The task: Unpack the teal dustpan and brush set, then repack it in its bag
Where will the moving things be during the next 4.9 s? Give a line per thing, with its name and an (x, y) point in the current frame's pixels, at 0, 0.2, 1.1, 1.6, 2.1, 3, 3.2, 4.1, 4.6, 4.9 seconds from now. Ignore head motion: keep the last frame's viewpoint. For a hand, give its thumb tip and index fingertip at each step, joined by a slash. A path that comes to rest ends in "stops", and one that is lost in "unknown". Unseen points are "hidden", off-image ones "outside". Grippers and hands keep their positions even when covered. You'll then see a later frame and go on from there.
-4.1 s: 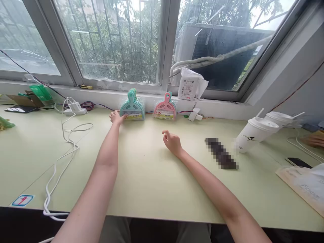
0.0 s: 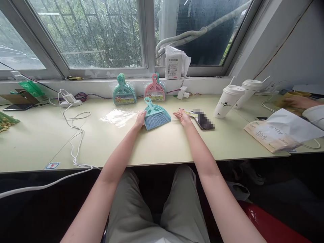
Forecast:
teal dustpan: (155, 115) (160, 117) (148, 120) (149, 121) (167, 122) (169, 126) (165, 118) (157, 115) (152, 113) (152, 110)
teal brush with blue bristles: (155, 116) (160, 118) (176, 123) (180, 123) (168, 122) (170, 127) (164, 120) (157, 116) (153, 114) (152, 110)
colorful paper label: (189, 114) (189, 114) (189, 114) (189, 114) (189, 114) (189, 114) (189, 114) (163, 118) (162, 105) (155, 112)
left hand: (148, 109)/(150, 114) (152, 110)/(153, 117) (140, 115)/(139, 118) (139, 117)/(138, 120) (158, 123)/(154, 118) (154, 120)/(159, 120) (158, 113)/(157, 109) unknown
right hand: (180, 105)/(176, 109) (170, 107)/(167, 112) (177, 115)/(176, 116) (175, 118)/(179, 117) (163, 121)/(162, 120) (162, 123)/(163, 121) (161, 111)/(163, 112) (160, 121)/(162, 117) (162, 109)/(163, 103) (153, 117)/(154, 110)

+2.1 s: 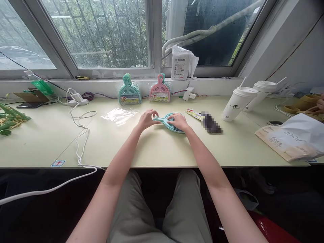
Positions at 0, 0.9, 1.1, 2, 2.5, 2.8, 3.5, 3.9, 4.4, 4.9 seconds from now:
teal dustpan: (173, 123) (175, 127) (170, 119) (162, 116) (158, 114) (157, 110) (161, 110) (161, 112) (160, 112) (164, 111)
teal brush with blue bristles: (174, 124) (176, 129) (169, 121) (163, 117) (159, 115) (158, 110) (162, 111) (161, 112) (161, 112) (164, 111)
colorful paper label: (194, 115) (194, 115) (194, 115) (169, 119) (168, 105) (161, 113) (166, 116) (164, 118) (163, 118) (166, 115)
left hand: (163, 124)/(160, 119) (159, 121)/(164, 121) (164, 114)/(162, 109) unknown
right hand: (168, 122)/(168, 121) (167, 124)/(168, 122) (167, 112)/(168, 112) (166, 122)/(167, 117) (168, 110)/(169, 104) (158, 117)/(159, 110) (165, 112)/(168, 110) (165, 116)/(166, 114) (166, 117)/(166, 115) (169, 115)/(169, 113)

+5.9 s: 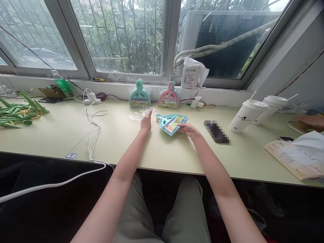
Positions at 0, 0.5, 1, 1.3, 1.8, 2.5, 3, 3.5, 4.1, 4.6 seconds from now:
teal dustpan: (171, 124) (170, 122) (174, 114) (173, 112) (174, 111) (174, 112) (175, 112) (177, 109) (166, 116) (173, 111)
teal brush with blue bristles: (171, 124) (170, 122) (174, 114) (173, 113) (174, 112) (174, 112) (175, 113) (177, 110) (168, 116) (174, 111)
clear plastic bag: (140, 115) (156, 111) (164, 103) (163, 100) (163, 105) (166, 104) (165, 106) (168, 105) (161, 112) (166, 109)
colorful paper label: (175, 124) (174, 125) (175, 118) (175, 117) (176, 116) (178, 117) (179, 116) (179, 114) (170, 120) (177, 114)
left hand: (150, 120)/(152, 110) (160, 120)/(164, 110) (164, 114)/(162, 106) (160, 108)/(163, 108) (167, 116)/(170, 115) (168, 116)/(170, 116) (171, 116)/(174, 116) (157, 109)/(154, 108) (165, 117)/(169, 113) (169, 120)/(173, 115)
right hand: (177, 125)/(177, 122) (176, 124)/(176, 121) (176, 118)/(178, 116) (176, 117)/(178, 116) (177, 117)/(181, 116) (179, 119)/(180, 117) (181, 117)/(181, 114) (181, 114)/(183, 113) (169, 119)/(172, 118) (176, 117)/(178, 116)

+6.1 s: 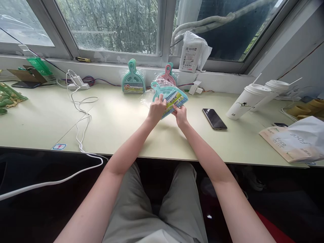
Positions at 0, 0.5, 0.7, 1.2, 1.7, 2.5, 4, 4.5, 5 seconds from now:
teal dustpan: (169, 98) (167, 100) (167, 98) (167, 97) (165, 99) (169, 96) (162, 95) (174, 91) (178, 90)
teal brush with blue bristles: (170, 98) (168, 100) (168, 98) (168, 97) (165, 99) (169, 97) (162, 96) (174, 92) (178, 92)
clear plastic bag: (161, 94) (159, 95) (159, 94) (159, 94) (159, 96) (163, 91) (162, 98) (172, 93) (176, 92)
colorful paper label: (173, 102) (171, 104) (171, 102) (176, 100) (174, 100) (171, 102) (165, 103) (175, 99) (178, 99)
left hand: (167, 104)/(166, 104) (165, 103)/(164, 102) (169, 102)/(166, 97) (169, 106)/(174, 99) (168, 106)/(175, 96) (147, 90)/(140, 85) (172, 106)/(181, 106) (161, 95)/(174, 96) (167, 95)/(173, 96)
right hand: (172, 103)/(174, 103) (169, 104)/(172, 104) (170, 104)/(172, 104) (171, 104)/(173, 103) (170, 104)/(171, 102) (173, 101)/(175, 100) (167, 101)/(170, 98) (176, 100)/(178, 99) (180, 101)/(182, 96)

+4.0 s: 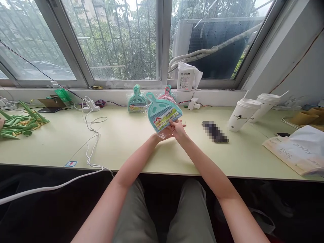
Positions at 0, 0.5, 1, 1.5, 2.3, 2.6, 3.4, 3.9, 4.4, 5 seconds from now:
teal dustpan: (163, 113) (173, 109) (177, 108) (166, 111) (174, 109) (174, 107) (173, 108) (172, 108) (169, 110) (166, 113)
teal brush with blue bristles: (164, 114) (173, 110) (177, 109) (166, 112) (174, 111) (174, 109) (173, 109) (171, 109) (169, 112) (166, 113)
clear plastic bag: (163, 115) (172, 111) (175, 110) (166, 113) (173, 111) (173, 109) (172, 110) (171, 110) (168, 112) (166, 114)
colorful paper label: (166, 119) (175, 116) (178, 116) (169, 118) (175, 117) (175, 115) (175, 116) (173, 115) (170, 117) (167, 117)
left hand: (172, 122)/(181, 122) (162, 113)/(173, 113) (168, 113)/(173, 113) (154, 110)/(163, 109) (168, 116)/(167, 111) (166, 118)/(167, 112) (167, 120)/(167, 112) (165, 119)/(163, 110) (162, 120)/(161, 111) (159, 119)/(158, 113)
right hand: (168, 118)/(170, 115) (176, 117)/(177, 115) (179, 117)/(181, 112) (171, 119)/(171, 116) (177, 118)/(178, 114) (177, 117)/(179, 113) (174, 119)/(179, 112) (180, 115)/(177, 116) (180, 115)/(178, 118) (184, 117)/(180, 122)

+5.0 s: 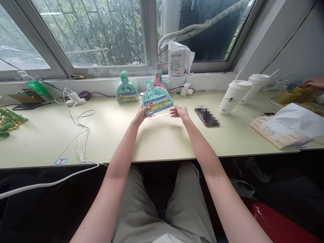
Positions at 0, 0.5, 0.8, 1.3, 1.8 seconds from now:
teal dustpan: (156, 101) (156, 103) (158, 107) (161, 106) (164, 98)
teal brush with blue bristles: (157, 101) (156, 104) (157, 107) (161, 107) (164, 100)
clear plastic bag: (156, 102) (156, 103) (158, 107) (161, 107) (164, 99)
colorful paper label: (158, 105) (157, 108) (159, 111) (162, 112) (164, 105)
left hand: (150, 108)/(149, 102) (150, 111)/(151, 108) (151, 114)/(152, 111) (155, 111)/(153, 103) (154, 106)/(157, 107)
right hand: (175, 104)/(172, 109) (171, 106)/(169, 107) (171, 106)/(173, 109) (171, 111)/(171, 108) (173, 107)/(175, 105)

